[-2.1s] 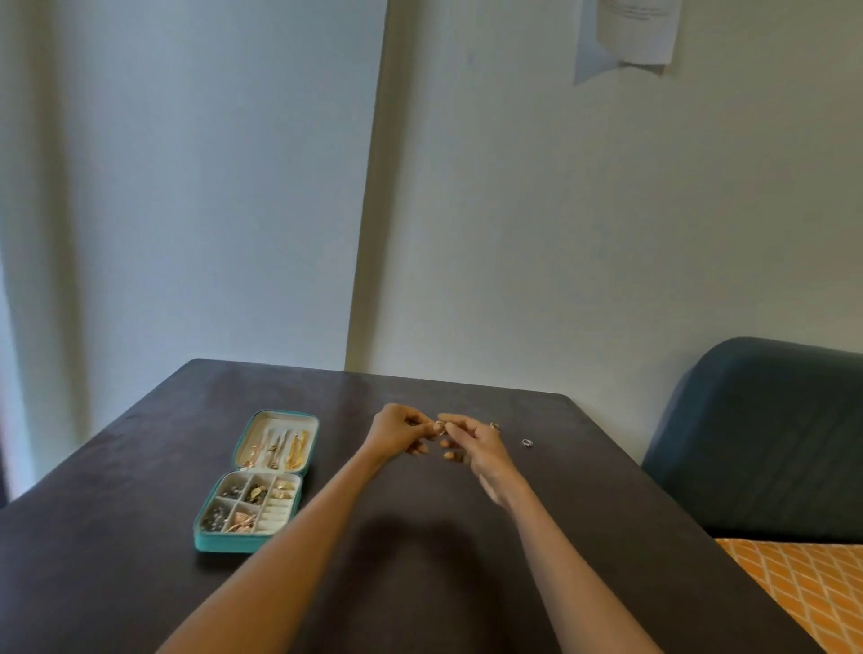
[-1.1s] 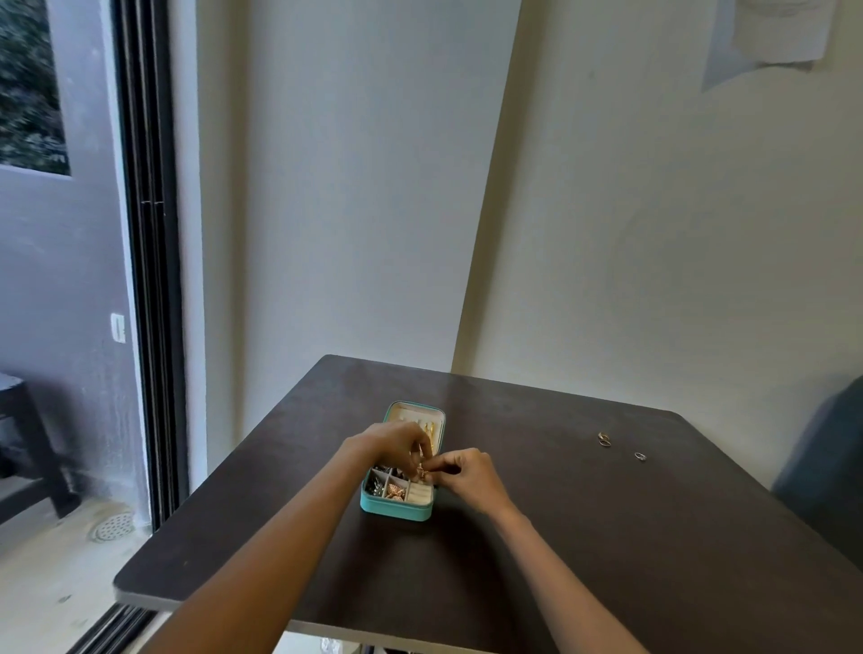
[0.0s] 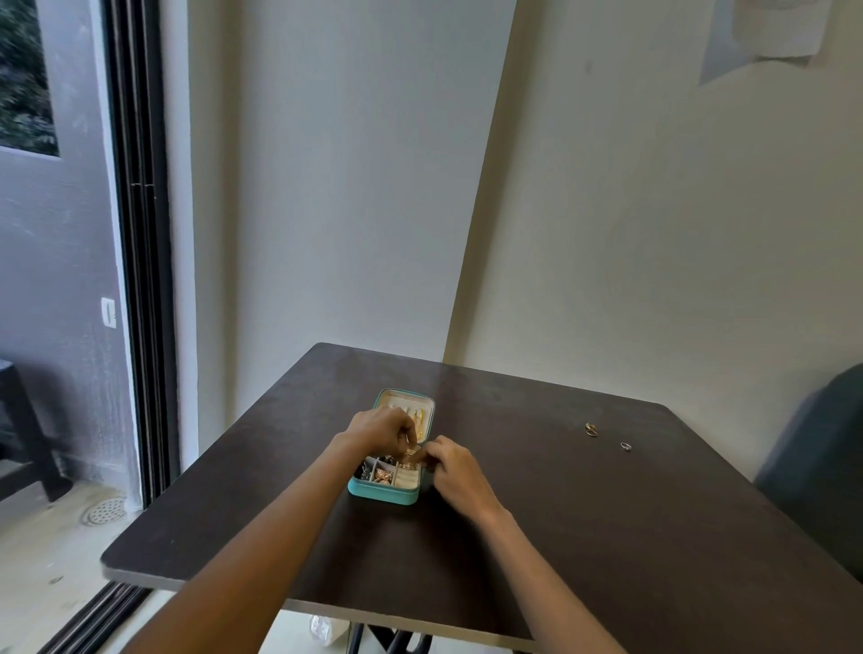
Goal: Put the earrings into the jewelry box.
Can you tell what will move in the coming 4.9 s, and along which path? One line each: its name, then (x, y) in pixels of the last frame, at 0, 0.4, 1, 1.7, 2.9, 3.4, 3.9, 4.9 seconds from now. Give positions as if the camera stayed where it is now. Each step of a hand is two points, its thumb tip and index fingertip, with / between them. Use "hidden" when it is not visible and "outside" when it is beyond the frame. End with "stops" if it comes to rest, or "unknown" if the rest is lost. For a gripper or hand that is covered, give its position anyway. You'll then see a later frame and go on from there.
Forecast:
small gold hoop earring: (592, 434) (592, 434) (592, 434) (590, 429) (419, 449) (412, 461) (407, 465) hidden
left hand: (403, 442)/(416, 439) (404, 450)/(417, 441) (570, 436)/(568, 432) (571, 425)/(574, 416) (414, 455)/(418, 437) (407, 460)/(421, 427) (414, 454)/(420, 418) (482, 420)/(483, 410)
right hand: (435, 461)/(415, 463) (457, 455)/(427, 454) (574, 439)/(566, 433) (593, 428)/(591, 434) (417, 455)/(416, 456) (413, 461)/(411, 464) (412, 464)/(410, 461) (500, 428)/(491, 423)

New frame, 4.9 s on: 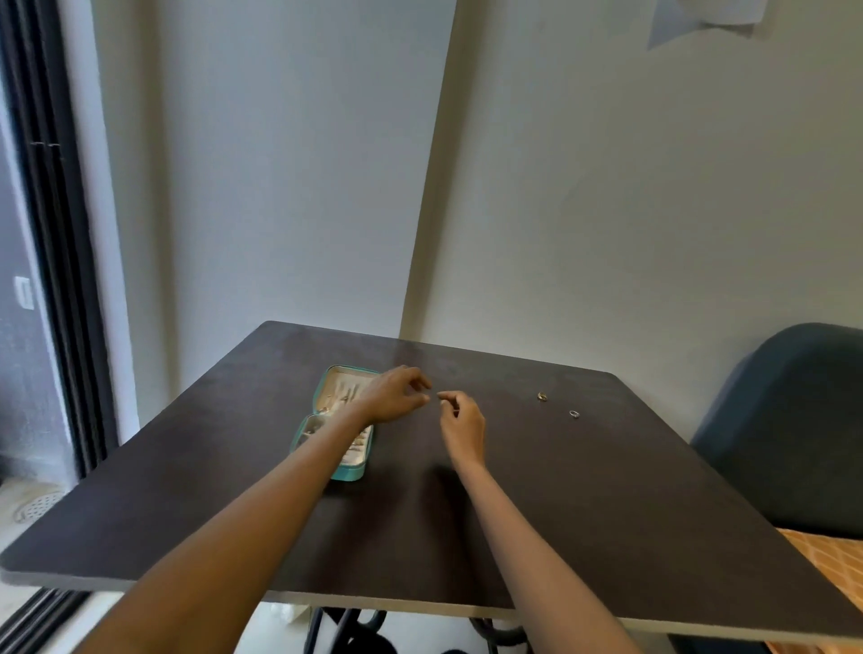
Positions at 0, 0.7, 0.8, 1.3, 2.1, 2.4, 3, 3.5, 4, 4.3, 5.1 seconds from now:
small gold hoop earring: (542, 396) (540, 397) (537, 399) (520, 385) (471, 400) (396, 419) (378, 425) (367, 434) (361, 434) (362, 436) (362, 429)
left hand: (427, 395)/(429, 385) (524, 390)/(521, 386) (519, 391)/(519, 386) (516, 391)/(521, 388) (470, 403)/(466, 403) (391, 425)/(394, 419) (351, 434)/(355, 417) (361, 439)/(353, 427) (358, 432)/(354, 423) stops
right hand: (446, 402)/(438, 397) (545, 397)/(546, 395) (542, 395)/(547, 396) (525, 384)/(517, 384) (473, 399)/(470, 392) (398, 425)/(396, 415) (378, 431)/(377, 419) (369, 442)/(368, 431) (368, 442)/(361, 431) (369, 441)/(359, 435) (365, 436)/(359, 427)

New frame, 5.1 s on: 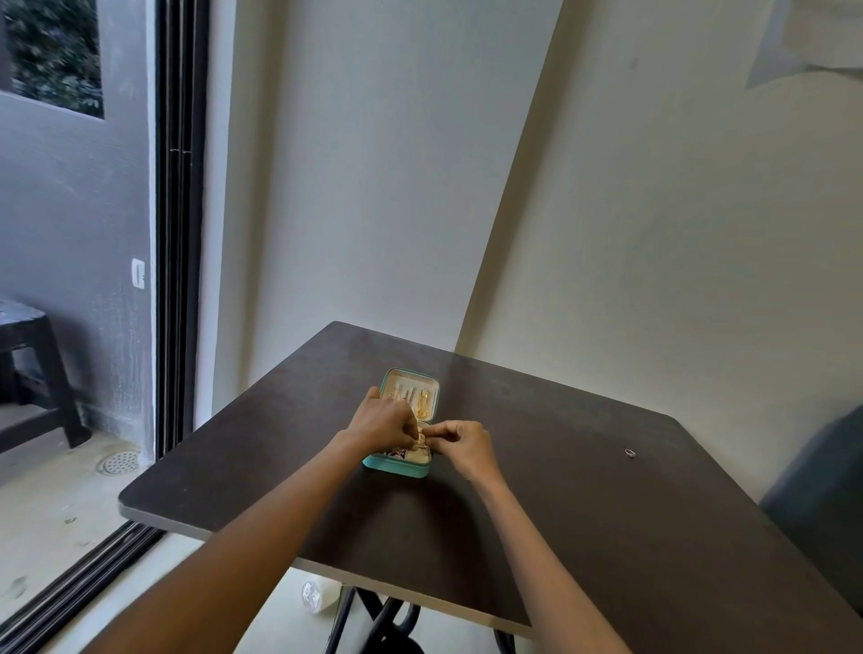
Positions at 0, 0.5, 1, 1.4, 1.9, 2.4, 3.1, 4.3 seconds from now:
small silver hoop earring: (630, 453) (630, 453) (630, 453) (630, 453) (630, 453) (630, 453) (630, 453) (584, 427)
left hand: (417, 435)/(416, 428) (417, 434)/(413, 431) (417, 433)/(413, 430) (416, 434)/(415, 429) (418, 437)/(415, 430) (420, 433)/(416, 429) (621, 445)/(609, 437) (588, 423)/(585, 423)
right hand: (426, 440)/(420, 430) (420, 443)/(421, 447) (422, 451)/(414, 433) (446, 449)/(422, 442) (452, 450)/(427, 437) (461, 447)/(434, 432) (634, 467)/(628, 457) (591, 433)/(588, 424)

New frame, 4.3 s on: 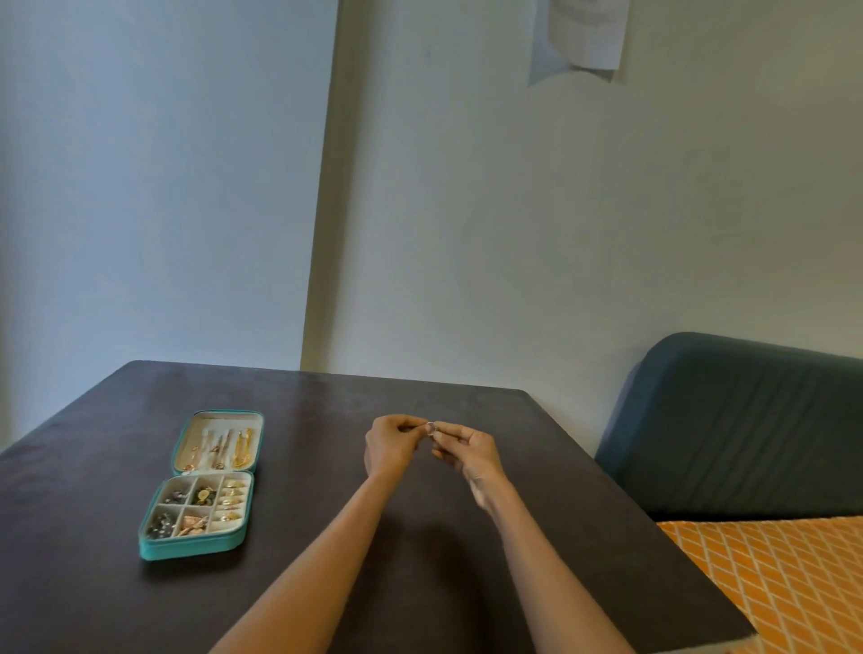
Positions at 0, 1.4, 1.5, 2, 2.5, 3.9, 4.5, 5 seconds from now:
small silver hoop earring: (430, 429) (248, 493) (247, 494) (233, 501) (273, 487) (272, 491) hidden hidden
left hand: (431, 426)/(428, 425) (230, 509)/(238, 480) (230, 514)/(240, 481) (237, 493)/(235, 463) (270, 479)/(273, 473) (268, 501)/(269, 491) stops
right hand: (433, 436)/(431, 426) (247, 500)/(246, 491) (246, 503)/(244, 494) (234, 510)/(233, 504) (278, 493)/(275, 488) (274, 499)/(272, 489) (319, 481)/(286, 487) (313, 491)/(283, 490)

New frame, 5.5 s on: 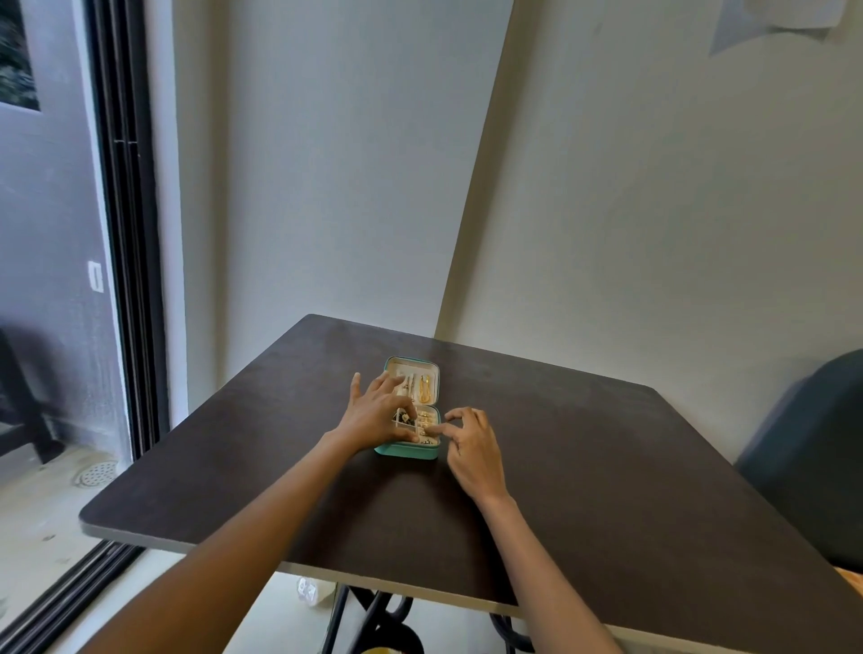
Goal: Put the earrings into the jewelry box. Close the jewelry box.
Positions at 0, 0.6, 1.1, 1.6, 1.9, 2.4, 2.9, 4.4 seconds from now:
teal jewelry box: (410, 419) (410, 419) (410, 419) (410, 419) (410, 419) (410, 419) (410, 419) (440, 348)
left hand: (417, 433)/(415, 414) (419, 434)/(423, 415) (417, 435)/(424, 418) (415, 435)/(423, 407) (415, 436)/(424, 408) (414, 436)/(423, 408) (374, 375)/(363, 358) (391, 402)/(397, 384)
right hand: (451, 431)/(431, 426) (452, 429)/(436, 427) (447, 429)/(434, 421) (448, 430)/(433, 415) (441, 429)/(426, 418) (443, 423)/(428, 410) (438, 413)/(444, 398) (461, 391)/(446, 398)

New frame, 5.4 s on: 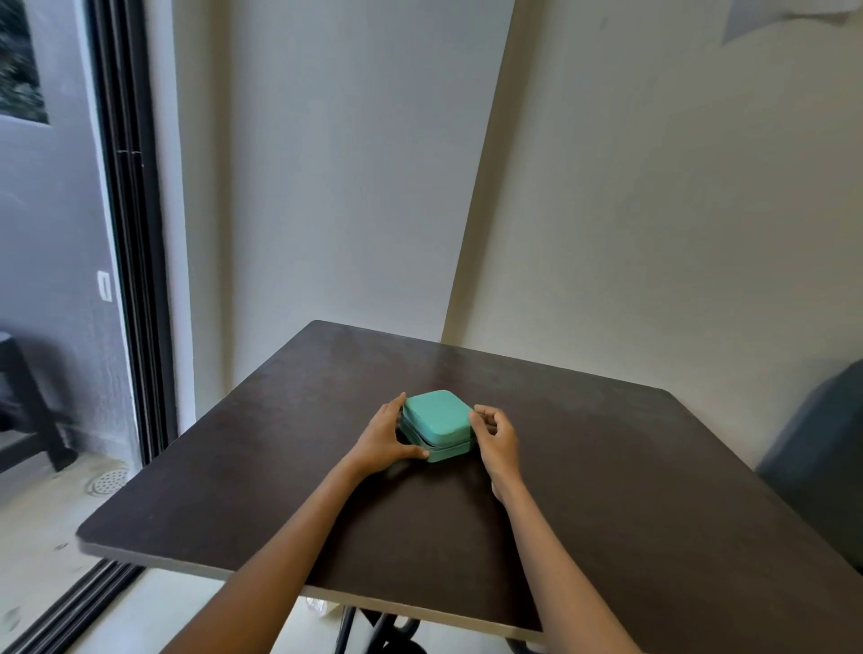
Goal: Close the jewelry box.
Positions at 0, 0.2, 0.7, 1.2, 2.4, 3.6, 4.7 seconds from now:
teal jewelry box: (437, 425) (440, 422) (458, 410) (466, 409) (470, 407) (465, 412) (483, 416)
left hand: (428, 455)/(403, 395) (438, 451)/(407, 397) (451, 426)/(426, 408) (439, 421)/(437, 421) (464, 435)/(461, 435) (468, 427)/(472, 417) (479, 431)/(474, 417)
right hand: (473, 413)/(473, 410) (469, 413)/(472, 408) (471, 427)/(470, 409) (474, 435)/(472, 408) (461, 438)/(465, 433) (478, 443)/(482, 441) (508, 444)/(514, 449)

